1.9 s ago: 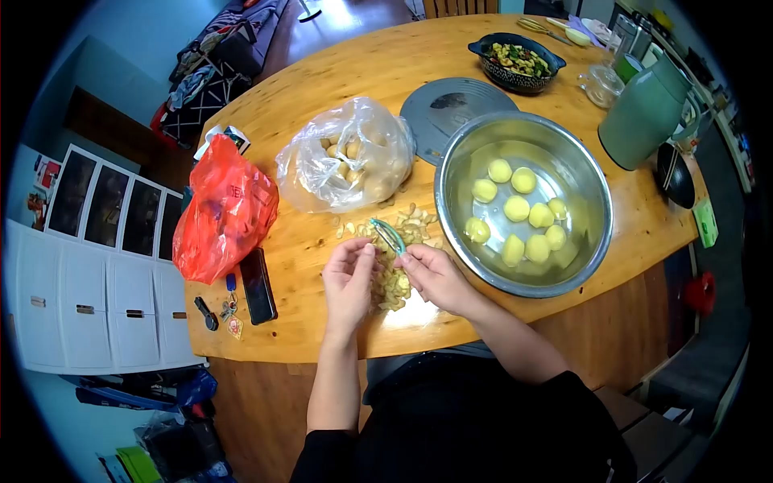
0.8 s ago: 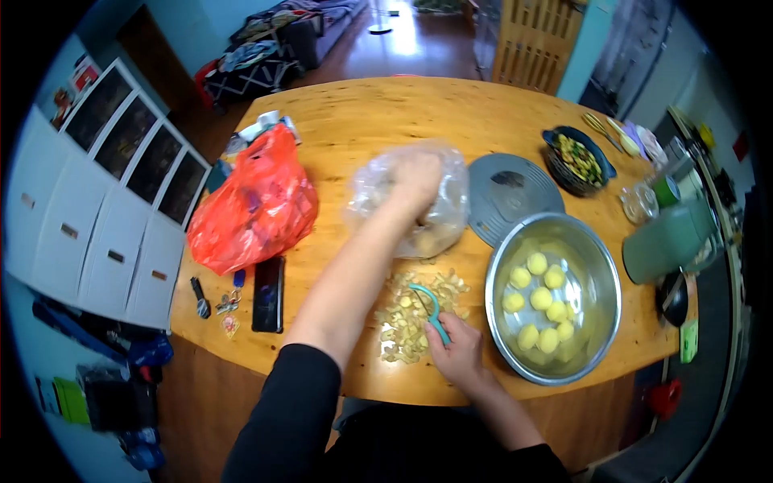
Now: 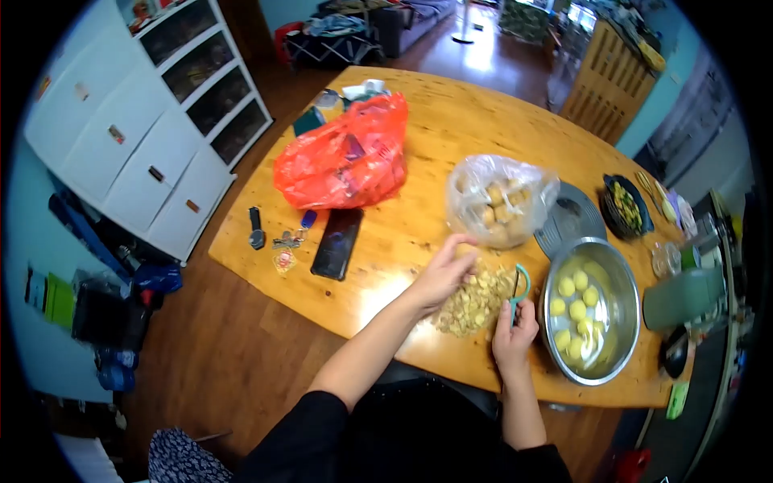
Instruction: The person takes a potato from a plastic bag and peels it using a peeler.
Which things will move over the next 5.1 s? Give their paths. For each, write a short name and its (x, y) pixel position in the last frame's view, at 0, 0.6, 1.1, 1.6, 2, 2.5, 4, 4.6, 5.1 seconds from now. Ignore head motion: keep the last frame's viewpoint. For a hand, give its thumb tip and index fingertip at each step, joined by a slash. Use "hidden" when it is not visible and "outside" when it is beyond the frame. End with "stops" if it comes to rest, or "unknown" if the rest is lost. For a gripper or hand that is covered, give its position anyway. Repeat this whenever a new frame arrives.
teal vegetable peeler: (521, 291) (494, 306) (497, 312) (498, 311) (502, 312) (500, 312) (481, 300) (478, 303) (494, 304)
small potato: (466, 250) (428, 300) (428, 304) (427, 303) (433, 307) (429, 305) (452, 297) (454, 300) (447, 297)
left hand: (474, 255)/(476, 247) (428, 287)/(432, 288) (433, 293)/(437, 293) (439, 300)/(439, 295) (443, 306)/(443, 298) (442, 302)/(443, 296) (466, 298)/(470, 291) (472, 298)/(468, 300) (465, 300)/(455, 295)
right hand: (504, 302)/(506, 302) (487, 319)/(493, 316) (490, 323)/(497, 317) (486, 321)/(492, 318) (486, 323)/(492, 319) (487, 320)/(494, 319) (481, 318)/(468, 325) (480, 318)/(466, 322) (487, 319)/(494, 312)

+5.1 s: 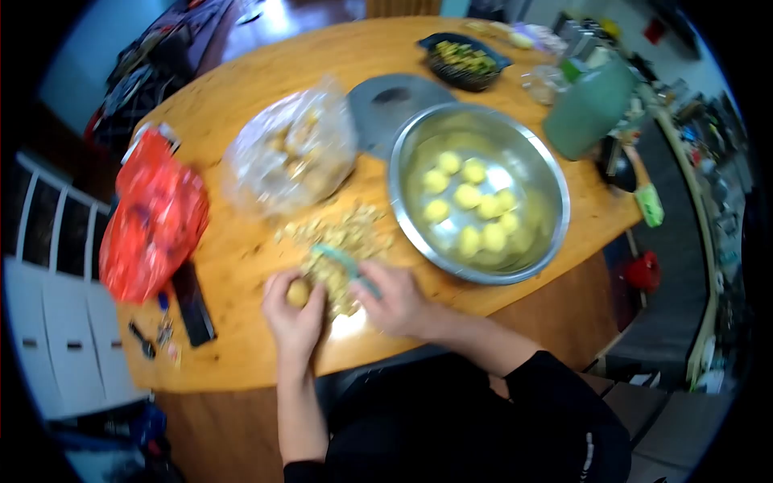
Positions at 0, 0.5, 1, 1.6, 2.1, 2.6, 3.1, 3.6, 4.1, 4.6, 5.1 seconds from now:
teal vegetable peeler: (348, 266) (348, 266) (328, 273) (325, 270) (309, 306) (308, 299) (312, 291) (311, 290) (325, 264) (301, 292) (306, 278)
small potato: (297, 292) (279, 306) (305, 315) (292, 306) (300, 303) (296, 300) (301, 296) (294, 291) (286, 299) (291, 294) (292, 293)
left hand: (320, 281)/(305, 284) (286, 282)/(287, 288) (278, 283)/(317, 297) (267, 290)/(291, 290) (272, 290)/(289, 292) (269, 291)/(287, 292) (272, 288)/(291, 290) (267, 283)/(281, 287) (259, 288)/(274, 291) (265, 283)/(277, 287) (265, 281)/(281, 284)
right hand: (352, 287)/(355, 274) (350, 289)/(353, 281) (324, 300)/(345, 294) (337, 296)/(345, 286) (331, 323)/(341, 319) (326, 322)/(339, 319) (332, 309)/(344, 307) (329, 314)/(340, 310) (339, 290)/(352, 289) (319, 316)/(330, 310) (321, 305)/(335, 302)

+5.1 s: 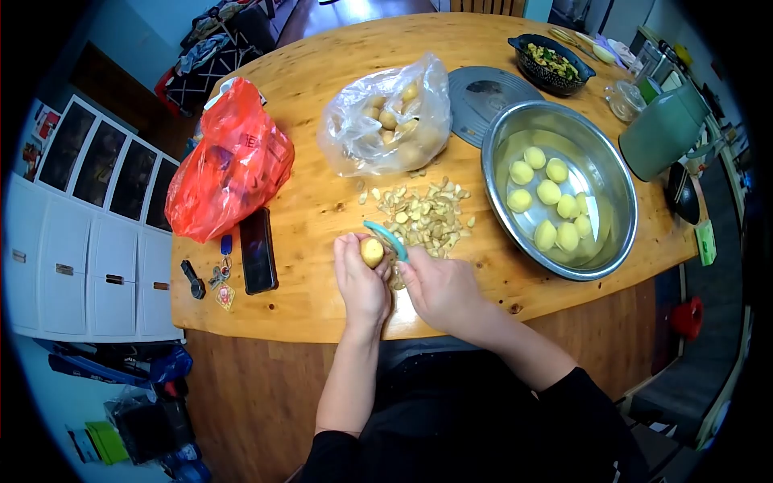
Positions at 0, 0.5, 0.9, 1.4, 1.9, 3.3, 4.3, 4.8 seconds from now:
teal vegetable peeler: (390, 238) (410, 218) (403, 225) (394, 232) (408, 217) (414, 216) (393, 237) (400, 231)
small potato: (372, 251) (371, 251) (381, 255) (373, 252) (378, 248) (388, 238) (382, 244) (373, 241)
left hand: (347, 234)/(362, 241) (347, 236)/(360, 242) (348, 235)/(372, 241) (348, 232)/(369, 237) (353, 226)/(367, 232) (361, 226)/(381, 228) (358, 224)/(370, 233) (346, 224)/(368, 230)
right hand: (401, 266)/(414, 267) (416, 249)/(427, 253) (387, 253)/(392, 251) (404, 260)/(420, 260) (418, 243)/(430, 246) (411, 239)/(426, 244) (402, 262)/(416, 263) (406, 256)/(421, 261)

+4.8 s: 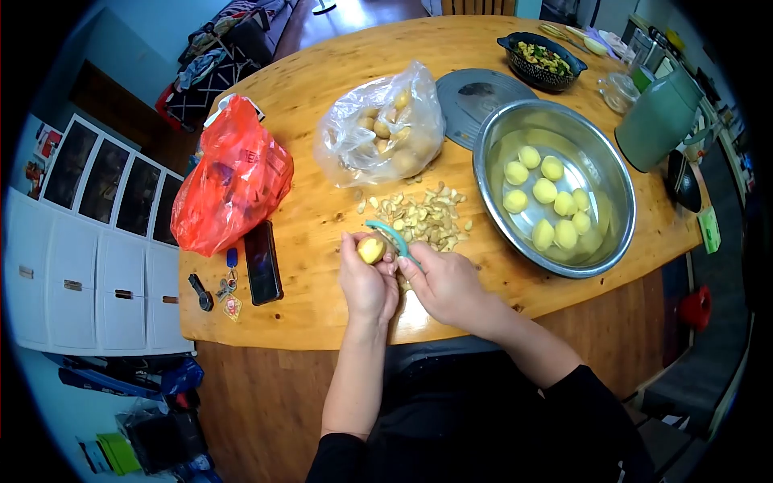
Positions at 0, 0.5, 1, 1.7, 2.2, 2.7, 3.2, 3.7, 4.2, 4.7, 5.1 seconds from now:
teal vegetable peeler: (396, 238) (409, 223) (385, 247) (387, 244) (405, 224) (385, 249) (401, 232) (409, 218) (387, 243) (406, 227) (385, 247)
right hand: (403, 262)/(418, 266) (413, 248)/(425, 254) (400, 268)/(415, 270) (402, 266)/(417, 266) (413, 249)/(425, 252) (398, 272)/(411, 271) (410, 254)/(423, 255) (419, 243)/(431, 246) (398, 269)/(412, 269) (410, 255)/(424, 258) (398, 271)/(413, 272)

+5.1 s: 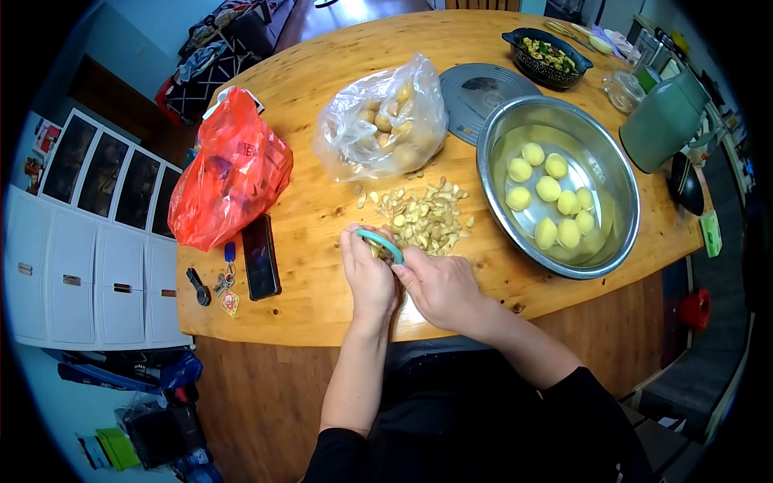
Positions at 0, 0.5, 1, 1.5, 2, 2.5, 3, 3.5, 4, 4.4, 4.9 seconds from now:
teal vegetable peeler: (385, 244) (389, 240) (404, 226) (407, 222) (389, 238) (398, 232) (408, 226) (418, 226) (415, 231) (431, 216) (430, 201)
left hand: (348, 225)/(367, 230) (344, 223)/(369, 226) (346, 221)/(364, 226) (349, 229)/(368, 235) (352, 227)/(372, 225) (351, 227)/(369, 228) (346, 229)/(365, 229) (391, 227)/(374, 224) (408, 233)/(400, 228) (359, 220)/(383, 226) (369, 228)/(385, 227)
right hand: (397, 269)/(413, 269) (400, 268)/(416, 268) (414, 254)/(427, 257) (415, 248)/(429, 251) (402, 266)/(416, 267) (411, 259)/(424, 261) (419, 253)/(430, 254) (421, 249)/(434, 257) (422, 256)/(435, 256) (432, 239)/(447, 241) (413, 230)/(424, 232)

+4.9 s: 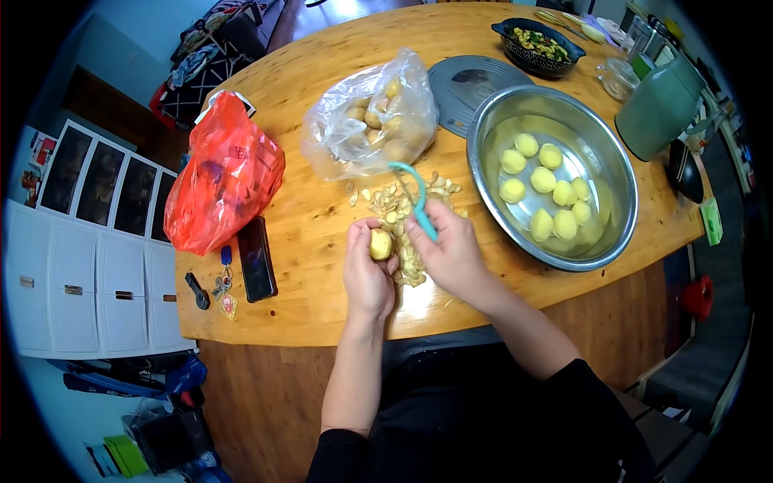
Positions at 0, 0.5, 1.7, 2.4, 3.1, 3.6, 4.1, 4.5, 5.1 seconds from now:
teal vegetable peeler: (420, 197) (410, 202) (374, 244) (377, 239) (385, 229) (388, 229) (381, 239) (399, 222) (402, 220)
left hand: (360, 227)/(376, 224) (350, 225)/(367, 222) (342, 229)/(365, 225) (344, 226)/(364, 228) (345, 230)/(362, 231) (344, 230)/(360, 234) (344, 231)/(362, 234) (349, 223)/(370, 230) (341, 224)/(363, 228)
right hand: (404, 226)/(415, 229) (404, 227)/(422, 222) (394, 266)/(411, 268) (395, 263)/(408, 263) (400, 252)/(413, 254) (402, 252)/(416, 254) (396, 266)/(410, 268) (408, 253)/(421, 258) (412, 247)/(423, 250)

